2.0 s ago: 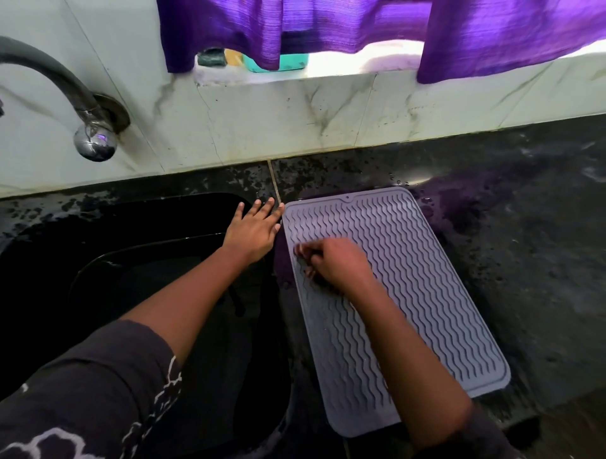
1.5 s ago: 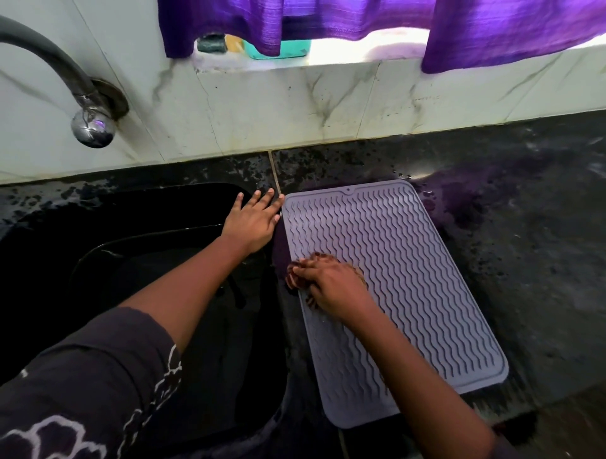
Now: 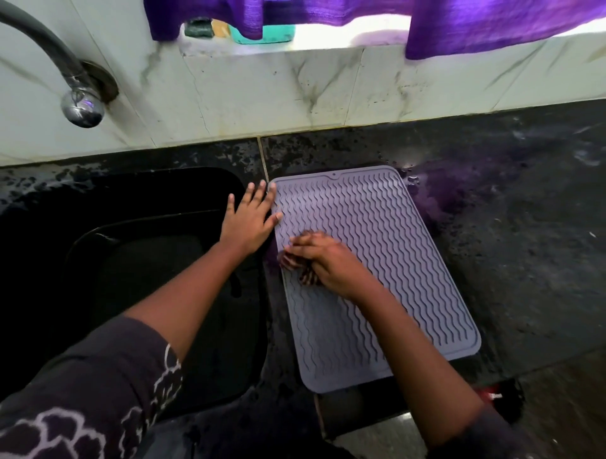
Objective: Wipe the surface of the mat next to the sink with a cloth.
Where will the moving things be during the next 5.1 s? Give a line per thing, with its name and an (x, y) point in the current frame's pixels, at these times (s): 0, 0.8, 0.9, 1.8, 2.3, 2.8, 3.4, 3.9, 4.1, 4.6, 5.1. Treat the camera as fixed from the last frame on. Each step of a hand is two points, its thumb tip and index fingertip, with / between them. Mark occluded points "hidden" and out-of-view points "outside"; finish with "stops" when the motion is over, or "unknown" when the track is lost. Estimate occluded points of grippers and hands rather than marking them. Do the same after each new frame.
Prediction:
brown checked cloth: (304, 258) (314, 276) (318, 291) (339, 334) (326, 298) (334, 352) (334, 363) (405, 363) (395, 357) (323, 299) (305, 200)
left hand: (278, 211)/(271, 183) (279, 223)/(274, 200) (278, 222)/(274, 200) (279, 247)/(275, 222) (280, 247)/(275, 222) (280, 247)/(275, 223) (281, 247)/(275, 223) (280, 247)/(277, 223) (280, 247)/(277, 223) (278, 245)/(275, 222) (280, 241)/(271, 226)
right hand: (308, 255)/(286, 244) (308, 281)/(283, 269) (314, 297)/(288, 285) (337, 342)/(311, 326) (322, 304)/(298, 291) (343, 349)/(318, 336) (340, 365)/(314, 347) (418, 370)/(395, 350) (404, 370)/(389, 344) (325, 292)/(317, 273) (282, 189)/(277, 186)

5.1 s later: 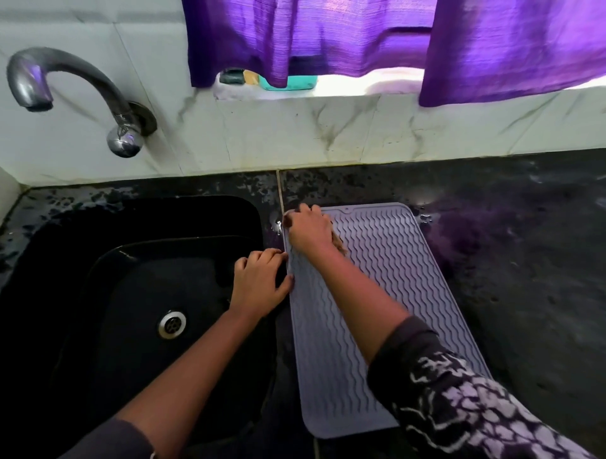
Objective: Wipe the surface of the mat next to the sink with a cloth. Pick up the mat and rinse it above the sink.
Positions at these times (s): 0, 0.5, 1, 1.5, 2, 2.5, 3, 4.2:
brown checked cloth: (317, 233) (382, 226) (417, 259) (445, 269) (470, 233) (444, 240) (459, 231) (459, 231)
left hand: (290, 272)/(283, 256) (294, 252)/(291, 232) (355, 253)/(350, 233) (467, 245)/(468, 253) (476, 213)/(468, 214) (386, 210)/(372, 184) (308, 225)/(290, 205) outside
right hand: (296, 221)/(291, 218) (394, 208)/(388, 207) (430, 245)/(423, 222) (478, 252)/(489, 210) (491, 238)/(490, 233) (437, 208)/(446, 194) (394, 213)/(392, 200) outside

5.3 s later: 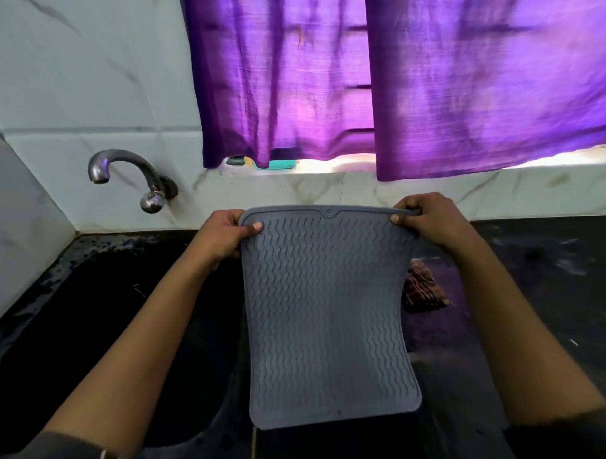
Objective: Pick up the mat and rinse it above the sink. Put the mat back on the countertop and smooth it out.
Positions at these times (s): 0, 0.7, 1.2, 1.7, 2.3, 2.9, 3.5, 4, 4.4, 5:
grey ribbed silicone drying mat: (329, 314) (324, 322) (323, 325) (326, 324) (329, 340) stops
left hand: (261, 222)/(262, 223) (270, 244)/(265, 240) (283, 331)/(261, 312) (265, 390)/(256, 380) (259, 422)/(260, 423) (292, 297)/(279, 275) (307, 282)/(283, 260) (328, 391)/(302, 332) (329, 406)/(302, 340) (320, 431)/(292, 366)
right hand: (390, 216)/(390, 216) (351, 232)/(353, 230) (374, 325)/(380, 315) (400, 385)/(403, 388) (416, 414)/(417, 423) (353, 295)/(364, 283) (334, 276)/(349, 258) (338, 391)/(354, 342) (338, 402)/(355, 346) (345, 412)/(363, 364)

